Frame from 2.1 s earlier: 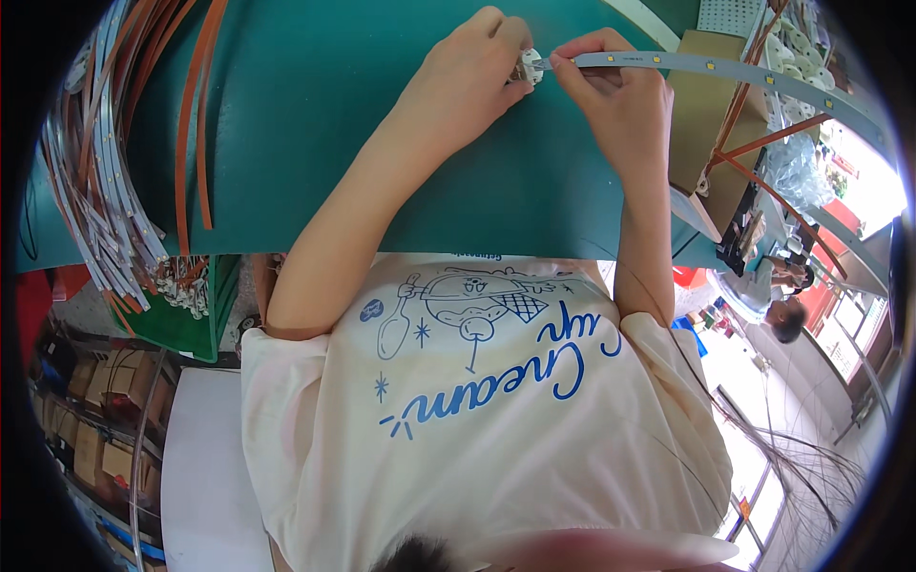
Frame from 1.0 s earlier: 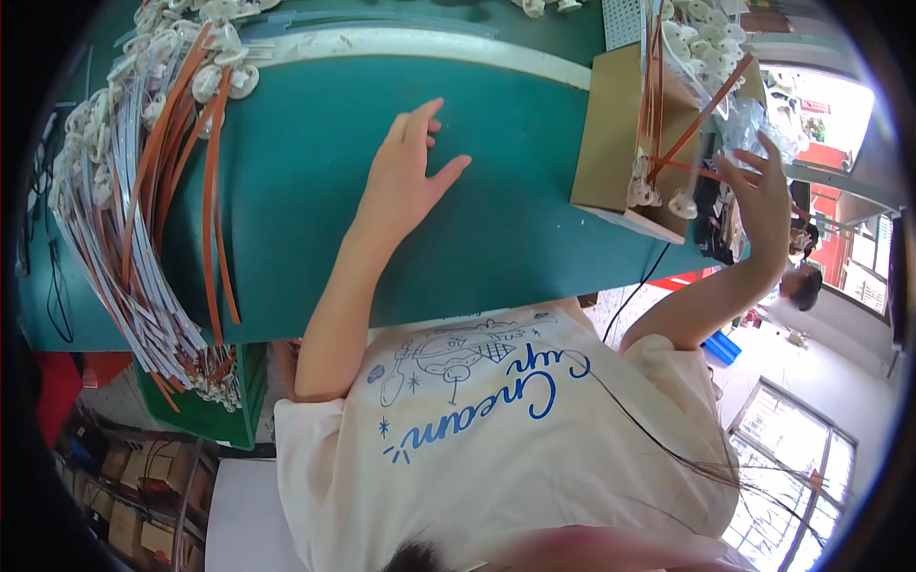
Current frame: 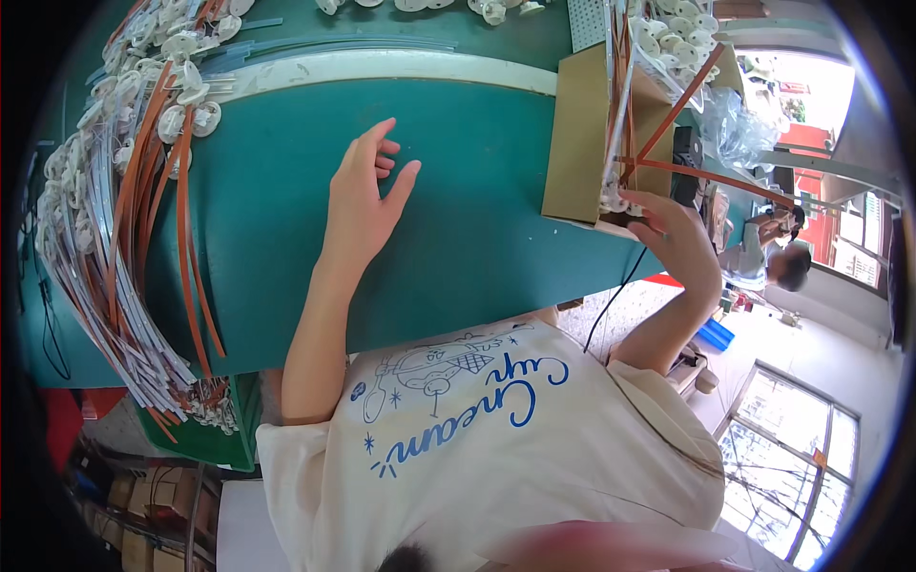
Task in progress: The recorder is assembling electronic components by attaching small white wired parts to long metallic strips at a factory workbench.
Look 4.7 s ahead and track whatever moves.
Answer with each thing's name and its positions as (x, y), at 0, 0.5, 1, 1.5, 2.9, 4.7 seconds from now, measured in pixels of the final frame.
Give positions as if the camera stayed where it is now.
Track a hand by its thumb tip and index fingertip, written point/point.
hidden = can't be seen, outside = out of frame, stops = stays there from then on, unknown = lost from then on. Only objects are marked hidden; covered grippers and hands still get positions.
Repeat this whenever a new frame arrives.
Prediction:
LED strip with white round base: hidden outside (715, 89) (643, 96) hidden hidden
LED strip with white round base: hidden outside outside (394, 7) (616, 81) hidden
LED strip with white round base: hidden hidden hidden hidden outside (588, 129)
right hand: (644, 212)/(635, 177) outside (697, 216)/(702, 190) (384, 103)/(379, 64) (607, 190)/(604, 164) (462, 168)/(469, 160)

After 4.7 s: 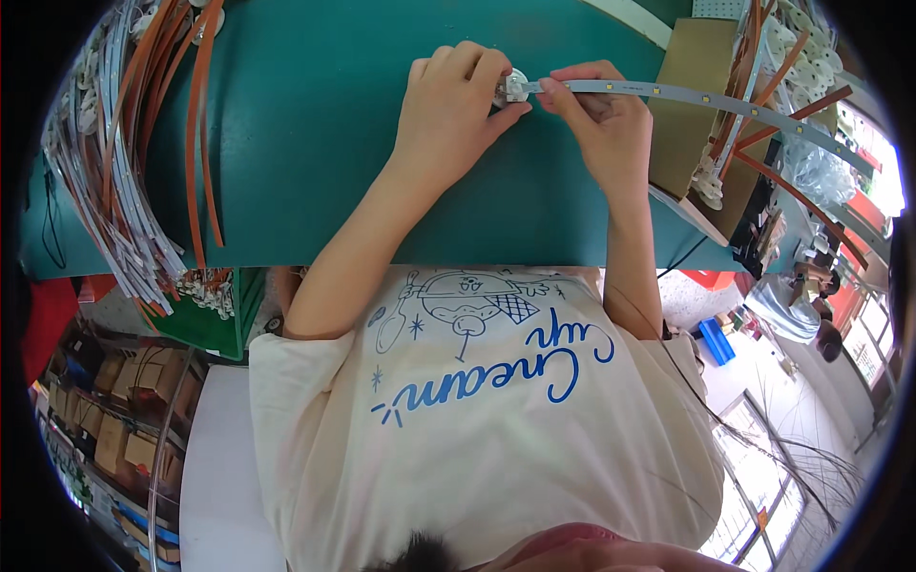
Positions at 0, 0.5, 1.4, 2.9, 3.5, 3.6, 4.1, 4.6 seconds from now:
LED strip with white round base: (701, 97) (705, 109) (694, 97) (777, 79) hidden hidden hidden hidden
LED strip with white round base: hidden hidden hidden hidden outside outside (685, 21) (601, 10)
left hand: (516, 107)/(504, 73) (519, 104)/(505, 72) (526, 94)/(506, 70) (597, 94)/(624, 25) (590, 43)/(623, 5) (631, 152)/(673, 128) (602, 174)/(644, 161) outside
right hand: (548, 86)/(557, 80) (542, 86)/(556, 81) (536, 79)/(549, 81) (730, 145)/(737, 111) (713, 140)/(718, 107) (674, 94)/(675, 49) (687, 143)/(683, 84) (652, 196)/(659, 132)

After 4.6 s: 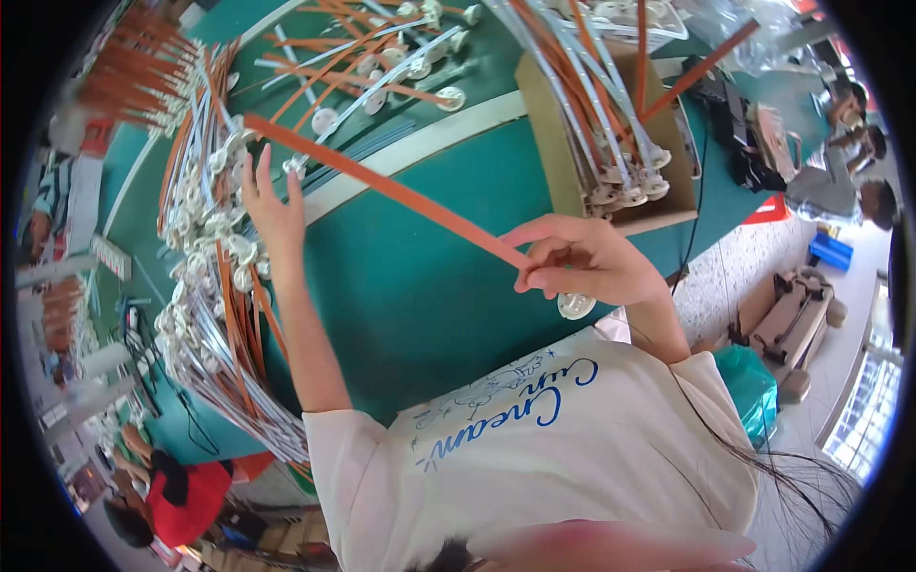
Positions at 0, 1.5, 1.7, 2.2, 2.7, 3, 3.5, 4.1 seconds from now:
LED strip with white round base: (348, 112) (736, 168) (727, 122) (630, 71) (629, 66) hidden hidden hidden
LED strip with white round base: (389, 87) (389, 87) (389, 87) (389, 87) (418, 41) (497, 133) (596, 160) (577, 159)
left hand: (289, 171)/(269, 148) (424, 256)/(406, 216) (328, 157)/(305, 137) (372, 101)/(382, 64) (442, 103)/(439, 108) (482, 241)/(469, 229) (472, 250)/(461, 234) (478, 243)/(457, 222)
right hand: (543, 272)/(515, 228) (642, 198)/(627, 189) (704, 156)/(699, 143) (653, 155)/(659, 127) (596, 193)/(593, 165) (464, 237)/(461, 224) (487, 230)/(484, 222) (479, 214)/(483, 203)

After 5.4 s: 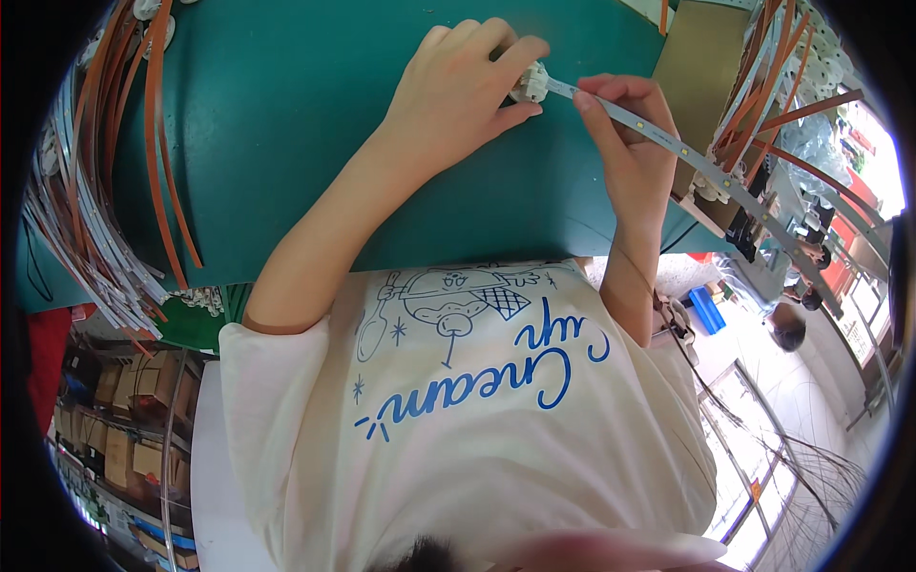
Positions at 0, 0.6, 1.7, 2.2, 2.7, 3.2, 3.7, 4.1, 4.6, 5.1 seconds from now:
LED strip with white round base: (701, 162) (719, 133) (851, 248) hidden hidden hidden hidden hidden hidden hidden
LED strip with white round base: hidden hidden hidden hidden outside (695, 85) (675, 96) (690, 92) (703, 111) (724, 97)
left hand: (529, 104)/(527, 68) (532, 97)/(520, 62) (509, 66)/(493, 3) outside (460, 109)/(472, 79) (469, 99)/(468, 53) (481, 104)/(463, 61) (481, 99)/(461, 67) (485, 93)/(463, 63) (486, 87)/(465, 56)
right hand: (581, 99)/(589, 88) (567, 83)/(574, 80) (792, 174)/(792, 155) (728, 167)/(741, 151) (473, 46)/(478, 50) (534, 50)/(523, 43) (523, 61)/(522, 54) (514, 69)/(523, 66) (500, 72)/(520, 70) (491, 62)/(510, 64)

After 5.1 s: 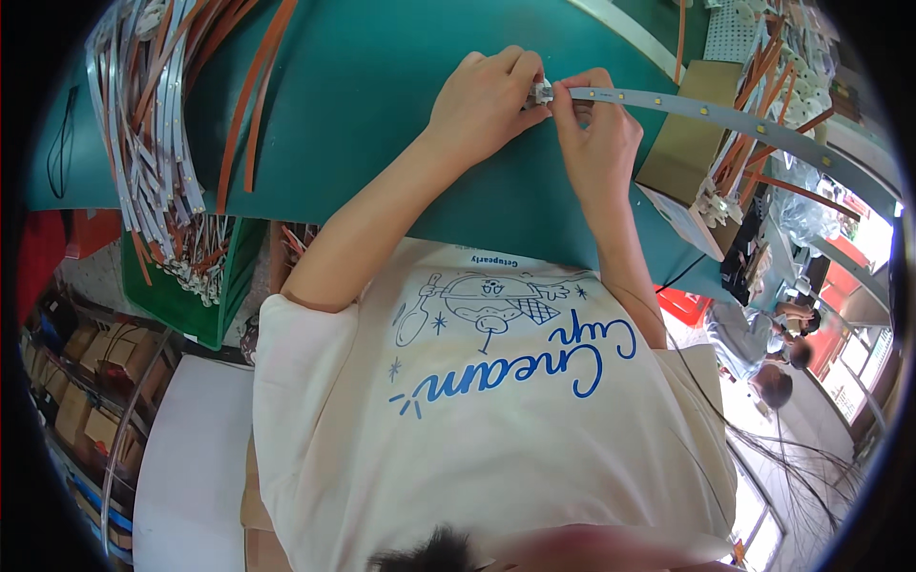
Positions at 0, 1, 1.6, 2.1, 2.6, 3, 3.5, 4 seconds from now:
LED strip with white round base: (681, 36) (683, 26) (787, 121) (784, 226) hidden hidden hidden hidden
LED strip with white round base: hidden hidden hidden outside outside (780, 100) (775, 149) hidden
LED strip with white round base: hidden hidden hidden outside outside outside outside (791, 68)
left hand: (541, 111)/(532, 81) (521, 103)/(533, 54) (539, 94)/(541, 35) (594, 149)/(619, 117) outside (672, 152)/(677, 99) outside outside
right hand: (557, 85)/(569, 90) (641, 66)/(648, 55) (796, 253)/(800, 227) (837, 329)/(840, 317) unknown

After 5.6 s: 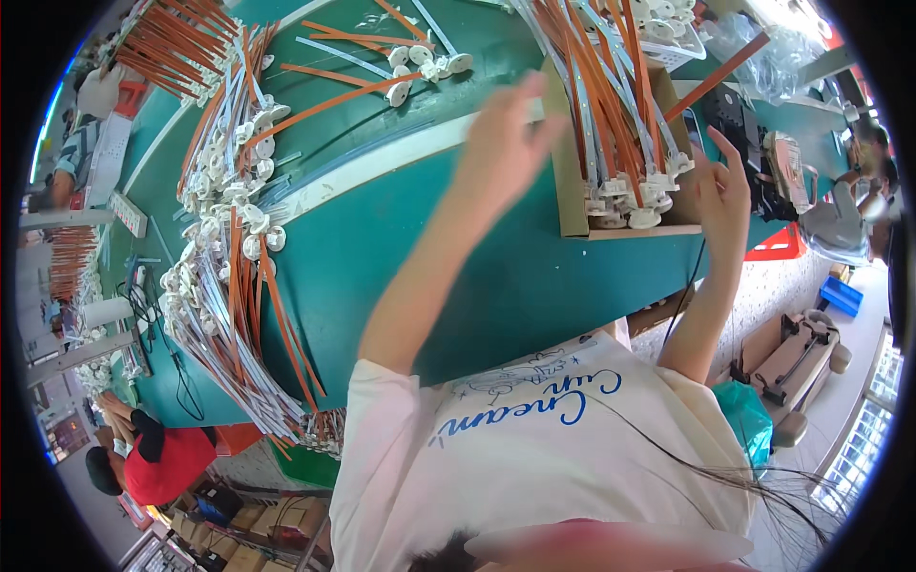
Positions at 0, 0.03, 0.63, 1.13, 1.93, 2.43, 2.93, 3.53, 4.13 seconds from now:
LED strip with white round base: (336, 100) (336, 100) (534, 139) (666, 76) (667, 58) stops
LED strip with white round base: (434, 26) (434, 26) (434, 26) (416, 22) (630, 82) hidden hidden hidden hidden
LED strip with white round base: hidden hidden hidden outside (409, 4) outside (634, 93) (633, 80) (633, 80)
LED strip with white round base: (398, 17) (398, 17) (398, 17) (398, 17) (398, 17) (398, 17) (398, 17) (365, 36) (388, 44)
left hand: (547, 119)/(529, 76) (517, 103)/(503, 70) (533, 150)/(556, 121) (443, 79)/(448, 60) (466, 18)/(467, 1) (522, 71)/(527, 38) (612, 223)/(640, 158) (400, 42)/(405, 35) (430, 111)/(421, 92)
right hand: (693, 150)/(703, 126) (700, 157)/(709, 133) (607, 187)/(607, 134) (652, 167)/(675, 120) (639, 224)/(659, 168) (637, 210)/(659, 159) (615, 217)/(618, 182) (612, 203)/(615, 161) (543, 234)/(533, 201)

